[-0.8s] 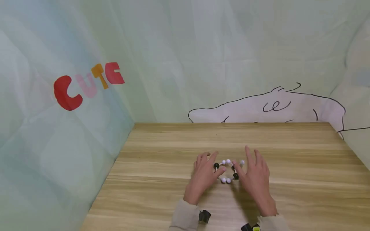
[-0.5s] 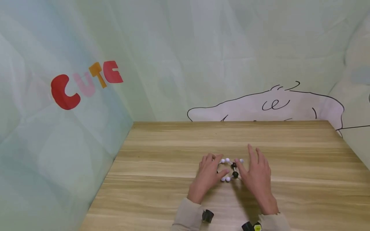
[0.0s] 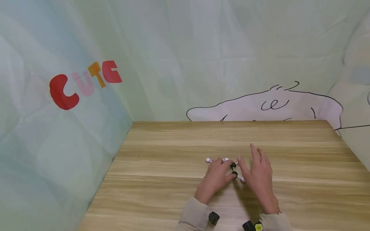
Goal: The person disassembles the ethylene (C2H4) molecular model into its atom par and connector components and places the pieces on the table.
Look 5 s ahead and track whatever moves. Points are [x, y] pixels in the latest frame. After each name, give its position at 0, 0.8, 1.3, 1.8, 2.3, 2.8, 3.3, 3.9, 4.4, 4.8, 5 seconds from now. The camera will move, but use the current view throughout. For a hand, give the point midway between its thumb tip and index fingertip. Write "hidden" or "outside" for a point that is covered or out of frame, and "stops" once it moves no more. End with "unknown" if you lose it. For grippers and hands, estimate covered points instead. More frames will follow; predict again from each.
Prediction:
black and white ethylene molecule model: [234, 170] [234, 170] [235, 171] [234, 170] [231, 167] [229, 166] [228, 165] [228, 165] [227, 165] [210, 155] [211, 156]
white hydrogen ball: hidden hidden hidden hidden [241, 160] [240, 159] [240, 161] [240, 162] [240, 162] [256, 158] [255, 159]
short white connector rod: hidden hidden hidden hidden [237, 161] [236, 160] [235, 160] [235, 162] [235, 161] [217, 152] [218, 152]
white hydrogen ball: [226, 159] [226, 159] [228, 160] [229, 158] [227, 154] [226, 152] [226, 152] [227, 152] [226, 152] [207, 144] [209, 145]
black carbon ball: [233, 166] hidden hidden [235, 165] [233, 162] [232, 160] [231, 160] [231, 162] [230, 162] [212, 153] [213, 153]
left hand: [226, 167] [230, 168] [229, 167] [229, 167] [227, 163] [227, 159] [227, 160] [228, 160] [227, 160] [210, 151] [211, 152]
right hand: [237, 151] [237, 150] [239, 150] [240, 150] [241, 152] [237, 153] [232, 158] [231, 160] [231, 161] [246, 158] [245, 157]

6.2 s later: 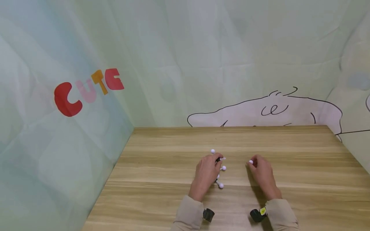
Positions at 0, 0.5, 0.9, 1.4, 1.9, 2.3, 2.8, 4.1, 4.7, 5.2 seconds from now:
white hydrogen ball: [213, 151] [214, 152] [214, 152] [215, 151] [215, 151] [216, 151] [218, 152] [220, 152] stops
right hand: [241, 161] [241, 161] [240, 161] [240, 161] [240, 159] [230, 153] [221, 160] [221, 163] stops

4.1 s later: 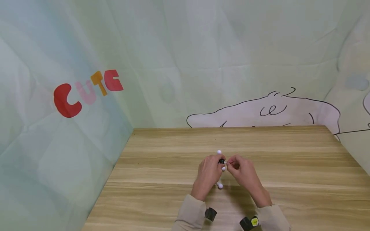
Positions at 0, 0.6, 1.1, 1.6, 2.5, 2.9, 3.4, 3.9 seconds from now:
black and white ethylene molecule model: [220, 163] [221, 163] [222, 163] [215, 161] [204, 158] [206, 159] [207, 159] [210, 161]
short white connector rod: [226, 162] [226, 163] [227, 163] [243, 161] [247, 175] stops
white hydrogen ball: [219, 152] [220, 152] [221, 152] [214, 150] [201, 146] [203, 147] [205, 147] [208, 148]
black carbon ball: [221, 161] [222, 162] [223, 161] [216, 159] [205, 154] [207, 156] [209, 156] [213, 156]
right hand: [221, 163] [221, 164] [222, 164] [236, 163] [241, 176] stops

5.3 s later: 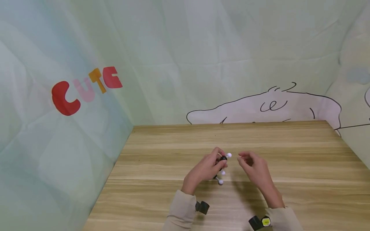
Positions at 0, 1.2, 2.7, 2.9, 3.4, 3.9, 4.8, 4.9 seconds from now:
black and white ethylene molecule model: [221, 163] [220, 166] [217, 168] [205, 162] [210, 164] [212, 165] stops
white hydrogen ball: [229, 155] [233, 162] [237, 163] [254, 157] [257, 157] [254, 157] stops
short white connector rod: [227, 157] [229, 161] [225, 161] [211, 155] [217, 157] [219, 158] stops
black carbon ball: [223, 159] [223, 161] [218, 161] [205, 155] [210, 157] [213, 158] stops
left hand: [218, 158] [221, 162] [215, 162] [206, 157] [208, 158] stops
right hand: [230, 156] [224, 161] [229, 162] [243, 157] [248, 157] [245, 157] stops

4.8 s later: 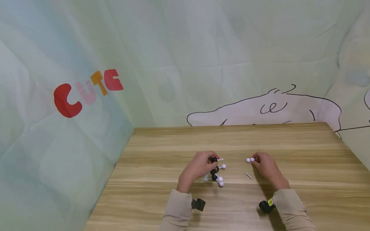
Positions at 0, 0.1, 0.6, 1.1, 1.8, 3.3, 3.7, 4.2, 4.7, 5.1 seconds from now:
black and white ethylene molecule model: [213, 167] [213, 167] [214, 167] [217, 169] [219, 172] [219, 173] [219, 174] [220, 174] [211, 169] [198, 164]
short white connector rod: [220, 160] [220, 159] [221, 159] [225, 162] [225, 166] [227, 168] [228, 167] [228, 168] [236, 167] [255, 171]
black carbon ball: [214, 160] [214, 160] [215, 160] [218, 162] [221, 164] [222, 166] [222, 166] [223, 167] [213, 161] [200, 155]
left hand: [211, 161] [211, 161] [211, 160] [214, 162] [216, 166] [217, 167] [218, 168] [218, 169] [205, 162] [196, 156]
right hand: [244, 160] [244, 160] [247, 158] [227, 156] [219, 165] [222, 168] [222, 169] [223, 169] [233, 168] [250, 171]

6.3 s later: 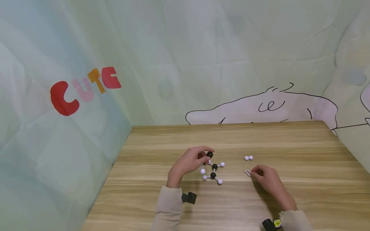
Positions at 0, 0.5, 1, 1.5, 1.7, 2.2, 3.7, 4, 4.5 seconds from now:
black and white ethylene molecule model: [206, 161] [207, 161] [212, 163] [215, 165] [216, 165] [216, 164] [202, 161] stops
black carbon ball: [209, 155] [214, 158] [222, 161] [226, 163] [227, 163] [228, 163] [243, 162] [257, 158] [273, 165]
left hand: [205, 155] [205, 159] [213, 161] [216, 163] [215, 166] [215, 166] [203, 163] [199, 158] [200, 160]
right hand: [243, 173] [242, 164] [220, 159] [217, 162] [218, 163] [218, 163] [233, 162] [248, 158] [263, 164]

